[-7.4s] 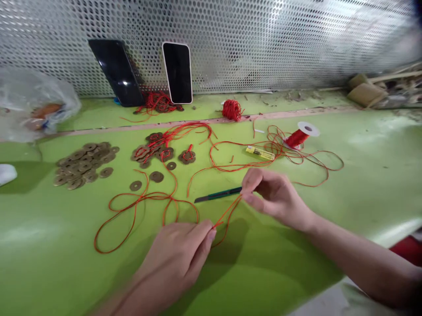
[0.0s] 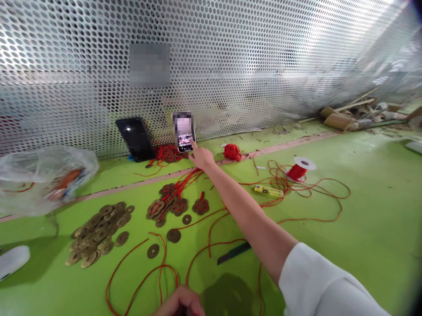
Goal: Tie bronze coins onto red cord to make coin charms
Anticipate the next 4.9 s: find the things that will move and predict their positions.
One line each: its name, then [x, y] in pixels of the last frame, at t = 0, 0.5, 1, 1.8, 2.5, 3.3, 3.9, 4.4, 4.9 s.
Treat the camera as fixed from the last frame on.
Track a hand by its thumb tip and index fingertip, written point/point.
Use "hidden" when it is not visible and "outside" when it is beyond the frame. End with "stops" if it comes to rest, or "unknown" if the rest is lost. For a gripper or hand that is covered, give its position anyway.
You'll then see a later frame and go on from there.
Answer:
cut length of red cord: hidden hidden [190, 282] [190, 267] outside [212, 283] [275, 296] [250, 285] [237, 259]
right hand: [190, 154]/[191, 139] [191, 155]/[191, 138] [192, 161]/[191, 148] [176, 141]/[198, 126] outside [256, 258]/[238, 262] unknown

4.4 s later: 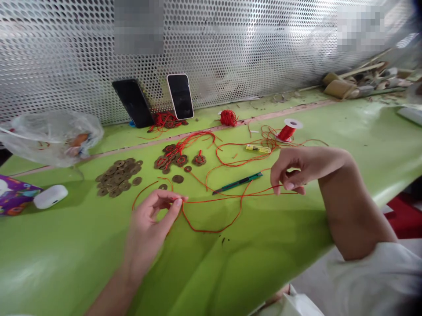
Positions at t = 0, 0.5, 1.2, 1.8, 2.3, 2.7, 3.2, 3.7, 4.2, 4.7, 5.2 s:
cut length of red cord: [231, 197] [224, 190] [214, 200] [201, 199] [191, 193] [188, 198] [187, 200] [186, 201] [182, 195] [179, 187] [169, 179]
left hand: [184, 200]/[178, 201] [183, 198]/[180, 198] [182, 204]/[181, 215] [186, 201]/[184, 200] [175, 196]/[177, 195] [174, 198]/[168, 199] [175, 199]/[167, 191] [172, 199]/[161, 191] [159, 197]/[148, 192] [145, 195]/[132, 188] [122, 186]/[107, 184]
right hand: [283, 191]/[277, 196] [265, 181]/[270, 182] [237, 166]/[234, 166] [210, 180]/[211, 183] [204, 193]/[206, 195] [203, 198]/[204, 199] [202, 202]/[204, 202] [200, 213]/[206, 205] [206, 199]/[206, 196] [212, 187]/[212, 189] [218, 178]/[219, 179]

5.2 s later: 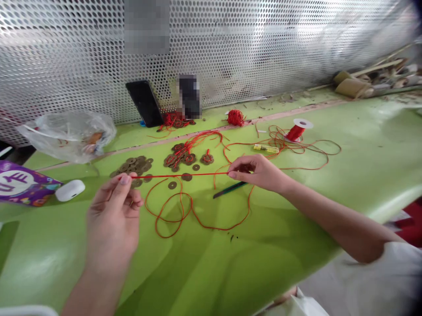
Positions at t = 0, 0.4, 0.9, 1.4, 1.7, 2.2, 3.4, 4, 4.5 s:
cut length of red cord: [181, 176] [183, 174] [190, 171] [191, 170] [196, 191] [168, 189] [173, 170] [185, 172] [184, 170]
green utility knife: [232, 188] [222, 191] stops
left hand: [140, 180]/[125, 178] [131, 175]/[114, 176] [141, 174]/[127, 176] [131, 175]/[118, 177] [143, 179]/[129, 178] [162, 187]/[152, 186] [131, 183]/[111, 177] [131, 179]/[114, 174] [125, 173]/[109, 176]
right hand: [228, 176]/[227, 177] [236, 175]/[235, 174] [247, 168]/[246, 167] [256, 168]/[257, 168] [253, 170]/[253, 168] [165, 198]/[164, 194] [214, 167]/[215, 170] [240, 173]/[240, 175] [246, 172]/[245, 173]

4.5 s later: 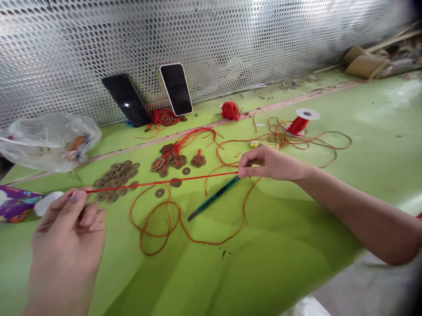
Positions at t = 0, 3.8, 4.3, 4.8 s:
cut length of red cord: [165, 182] [216, 232] [220, 233] [192, 191]
right hand: [239, 178]/[238, 178] [238, 179]/[238, 179] [240, 178]/[240, 178] [244, 166]/[246, 169]

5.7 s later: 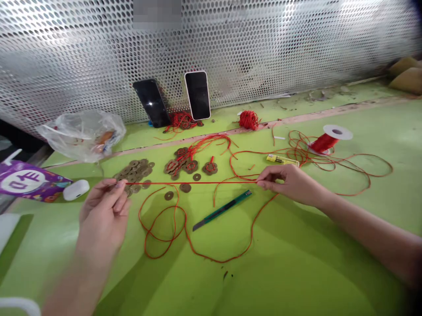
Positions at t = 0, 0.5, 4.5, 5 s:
cut length of red cord: [193, 183] [193, 183] [210, 187] [208, 187]
right hand: [257, 185]/[258, 187] [256, 185]/[258, 188] [260, 178]/[262, 178] [259, 177]/[260, 177]

